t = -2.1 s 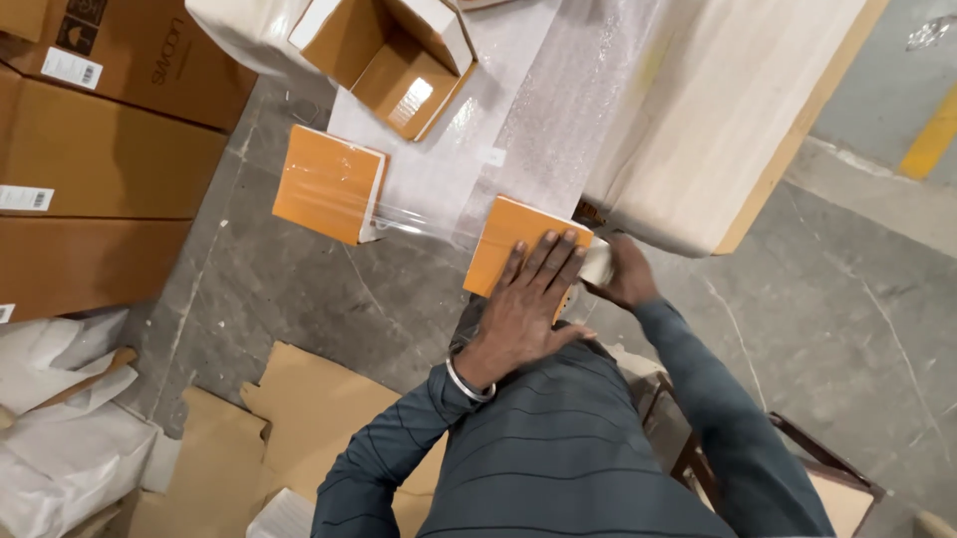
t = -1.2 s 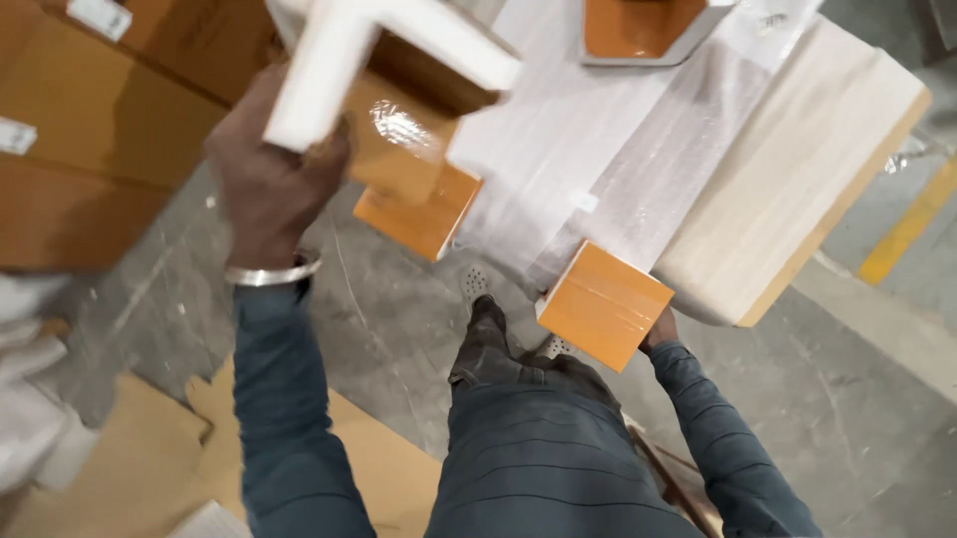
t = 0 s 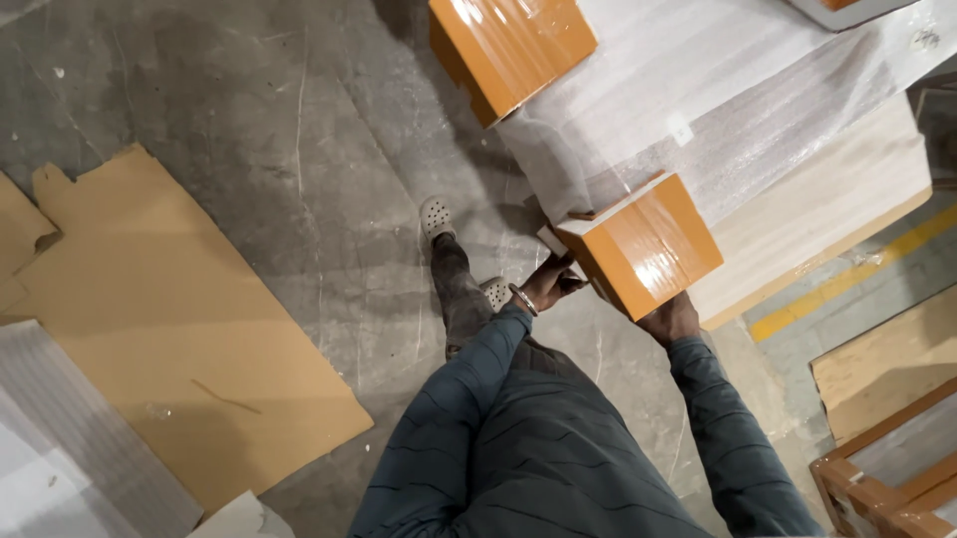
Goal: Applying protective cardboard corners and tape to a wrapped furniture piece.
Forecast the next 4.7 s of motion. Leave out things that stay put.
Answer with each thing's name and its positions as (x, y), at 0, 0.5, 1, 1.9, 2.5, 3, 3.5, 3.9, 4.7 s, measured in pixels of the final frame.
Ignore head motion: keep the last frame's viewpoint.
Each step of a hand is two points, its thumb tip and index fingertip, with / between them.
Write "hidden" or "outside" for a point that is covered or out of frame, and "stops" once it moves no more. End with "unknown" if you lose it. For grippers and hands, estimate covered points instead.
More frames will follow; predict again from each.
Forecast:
roll of clear packing tape: hidden hidden hidden (594, 283) (578, 285) (546, 231) (506, 164) (466, 97) (462, 110)
foam-lined orange cardboard corner cap: (565, 251) (571, 250) (566, 251) (584, 244) (619, 271) (627, 287) hidden hidden hidden
foam-lined orange cardboard corner cap: (852, 10) (852, 10) (852, 10) (852, 10) (852, 10) (852, 10) (852, 10) (852, 10) outside
left hand: (569, 256)/(571, 251) (551, 239)/(555, 226) (574, 259)/(534, 223) (573, 273)/(580, 254) (555, 208)/(560, 188) (541, 193)/(543, 174) (499, 150)/(498, 135) (458, 59)/(461, 50) (438, 104)/(440, 103)
right hand: (628, 305)/(649, 278) (630, 301)/(652, 276) (634, 300)/(648, 281) (577, 297)/(622, 268) (566, 294)/(589, 270) (591, 284)/(580, 274) (646, 338)/(641, 331) (667, 361)/(672, 358) outside

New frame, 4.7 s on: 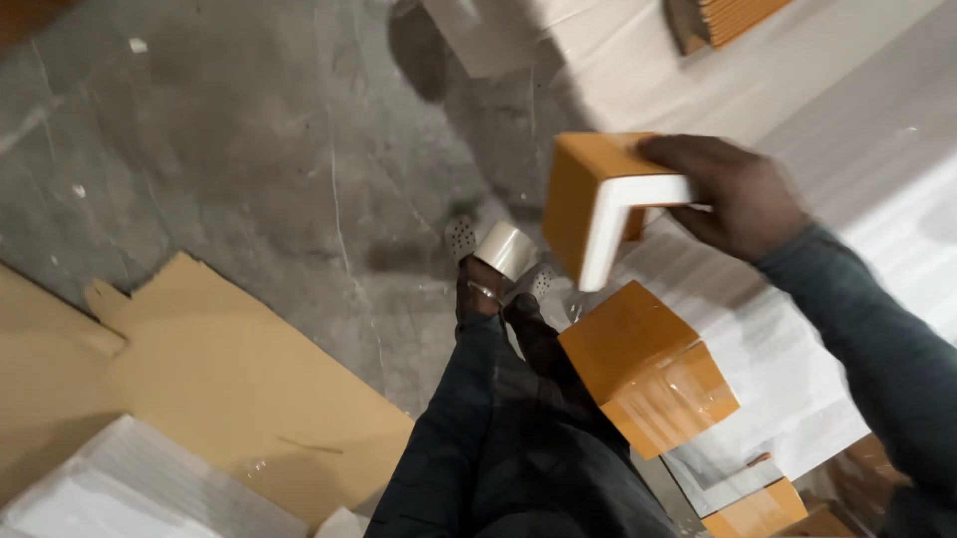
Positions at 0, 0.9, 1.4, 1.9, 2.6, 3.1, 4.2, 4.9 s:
roll of clear packing tape: (505, 250) (520, 256) (528, 260) (538, 255) (553, 257) (545, 260) (629, 331) (667, 390)
foam-lined orange cardboard corner cap: (610, 202) (554, 297) (563, 307) (566, 310) (552, 311) (563, 298) (569, 256) (569, 256)
left hand: (478, 248)/(478, 240) (495, 254)/(504, 249) (497, 250)/(511, 244) (516, 249)/(516, 241) (529, 254)/(530, 245) (533, 253)/(541, 245) (611, 370)/(562, 262) (608, 360)/(632, 288)
right hand: (667, 211)/(655, 150) (596, 305)/(555, 298) (547, 315)/(549, 294) (553, 313)/(552, 299) (557, 319)/(554, 301) (526, 252)/(519, 228) (607, 308)/(614, 310) (652, 370)/(654, 370)

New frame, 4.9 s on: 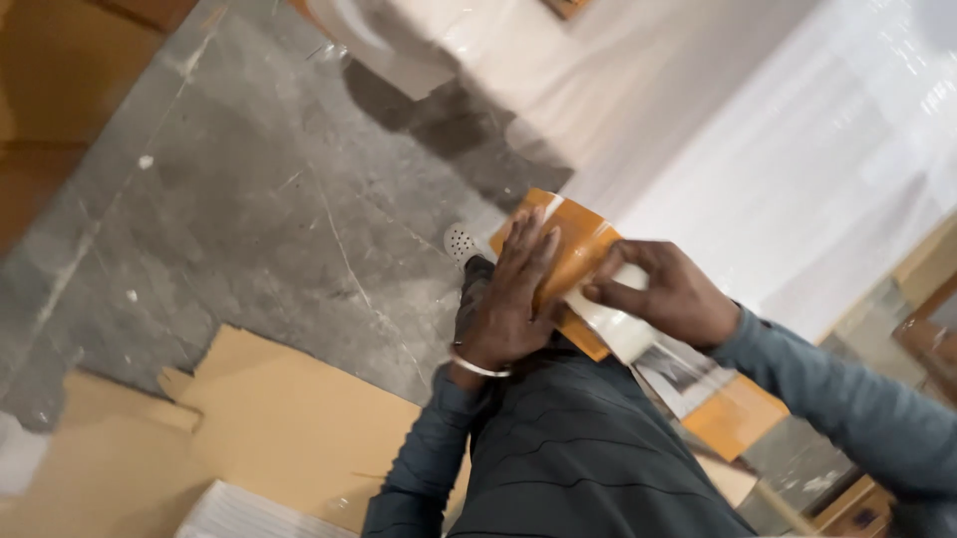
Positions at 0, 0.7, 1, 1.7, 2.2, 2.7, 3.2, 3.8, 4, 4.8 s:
roll of clear packing tape: (613, 311) (818, 432) (762, 399) hidden hidden (743, 351) (755, 350) (732, 337) (725, 333) (669, 313)
left hand: (565, 305)/(552, 230) (616, 336)/(589, 233) (665, 342)/(652, 267) (726, 332)/(722, 324) (739, 334)/(727, 330) (745, 342)/(738, 337) (746, 356)/(751, 341) (732, 328)/(726, 321) (724, 323)/(716, 317) (685, 415)/(691, 400)
right hand: (592, 297)/(598, 298) (815, 453)/(803, 439) (756, 397)/(747, 387) (703, 350)/(716, 306) (705, 325)/(702, 315) (719, 347)/(725, 335) (724, 347)/(729, 336) (693, 309)/(689, 299) (700, 341)/(704, 327) (680, 306)/(685, 295)

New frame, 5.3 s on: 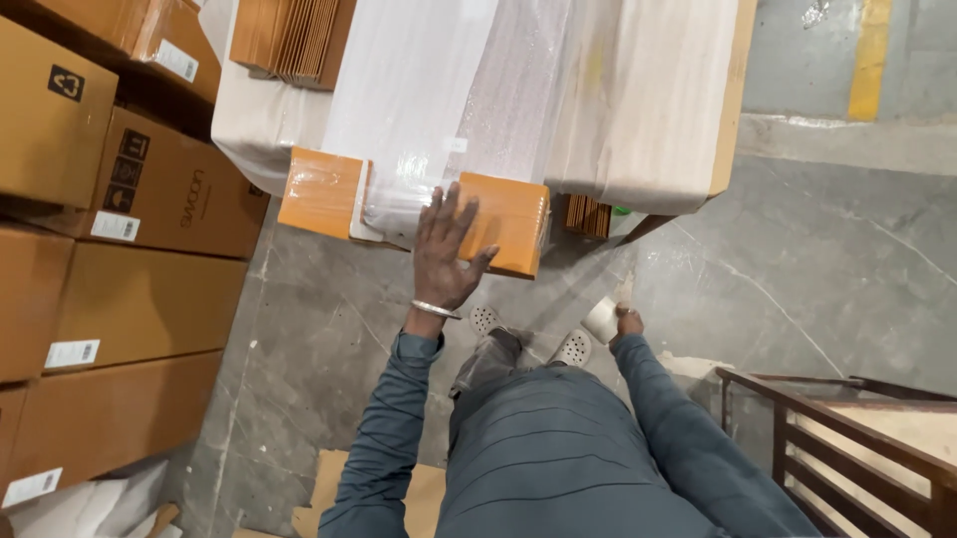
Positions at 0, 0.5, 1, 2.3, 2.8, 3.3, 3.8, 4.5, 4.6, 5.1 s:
roll of clear packing tape: (603, 320) (569, 228) (583, 282) (465, 83) (474, 88) (493, 94) (483, 95) (460, 85) (465, 83) (466, 78)
long orange cardboard edge protector: hidden hidden hidden (249, 21) (249, 21) (239, 10) (212, 7) outside outside outside
left hand: (495, 244)/(475, 198) (521, 254)/(505, 204) (532, 247)/(509, 193) (353, 187)/(368, 165) (262, 74)/(261, 78) (263, 69)/(265, 72) (237, 68)/(243, 71) outside/(375, 4) outside (400, 31)/(387, 1)
right hand: (620, 300)/(622, 303) (577, 220)/(579, 215) (585, 265)/(591, 260) (442, 109)/(444, 97) (454, 113)/(460, 105) (470, 117)/(480, 113) (461, 115)/(470, 111) (434, 106)/(435, 97) stops

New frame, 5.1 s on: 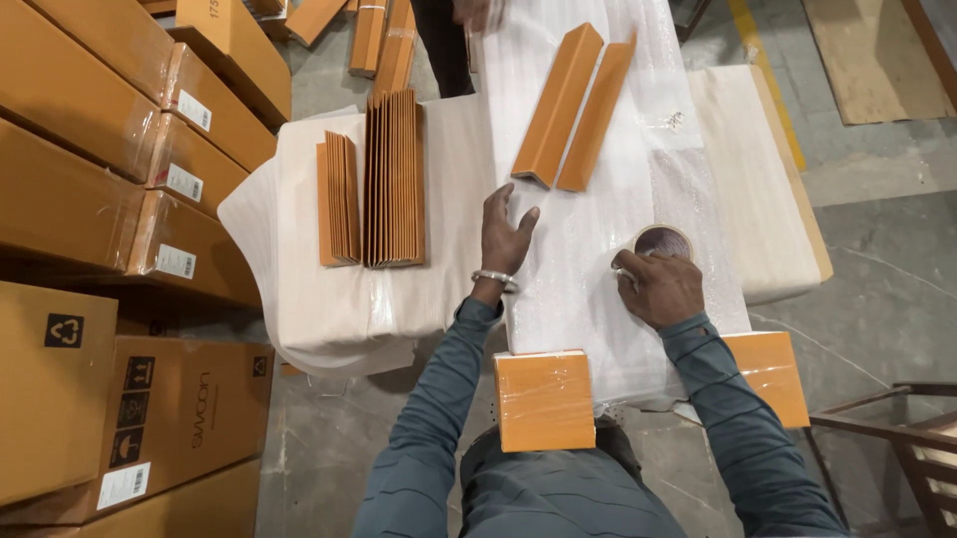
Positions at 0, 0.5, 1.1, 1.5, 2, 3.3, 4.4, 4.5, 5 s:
roll of clear packing tape: (655, 251) (663, 249) (532, 357) (539, 348) (505, 392) (477, 429) stops
left hand: (536, 211)/(509, 185) (526, 292)/(517, 271) (531, 350)/(550, 304) (561, 356)/(548, 306) (520, 339)/(512, 284) (567, 366)/(550, 327) stops
right hand: (624, 275)/(621, 266) (622, 269)/(624, 261) (553, 375)/(544, 370) (578, 336)/(560, 311) (534, 394)/(522, 327) (717, 329)/(739, 317) stops

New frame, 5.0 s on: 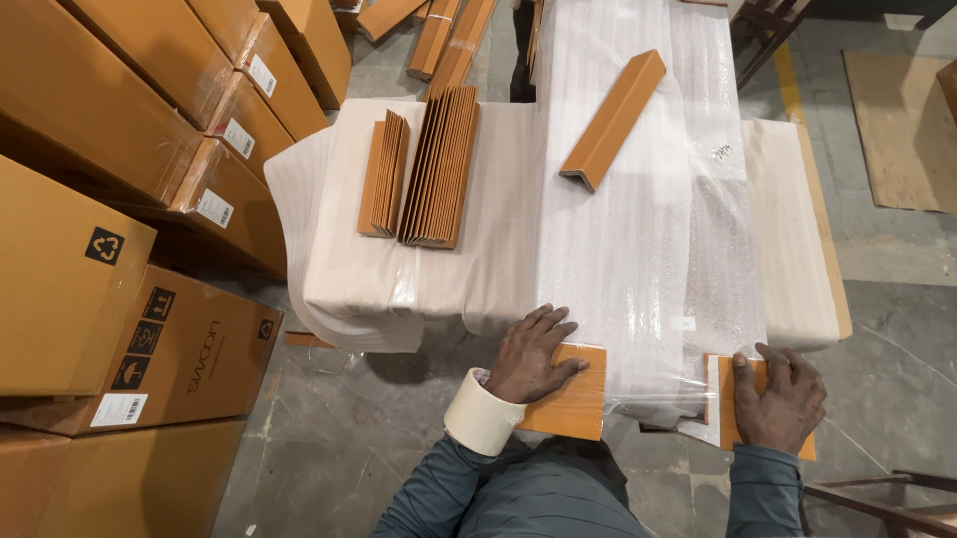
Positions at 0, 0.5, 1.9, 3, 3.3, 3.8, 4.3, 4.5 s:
roll of clear packing tape: (483, 412) (482, 412) (482, 412) (481, 409) (481, 405) (489, 389) (564, 234) (566, 219)
long orange cardboard edge protector: (613, 120) (613, 120) (613, 120) (613, 120) (613, 120) (613, 120) (638, 119) (639, 125)
left hand: (585, 367)/(571, 327) (585, 365)/(572, 325) (586, 364)/(571, 325) (587, 361)/(572, 322) (586, 360)/(573, 320) (592, 347)/(576, 307) (636, 182)/(604, 170) (621, 180)/(595, 156)

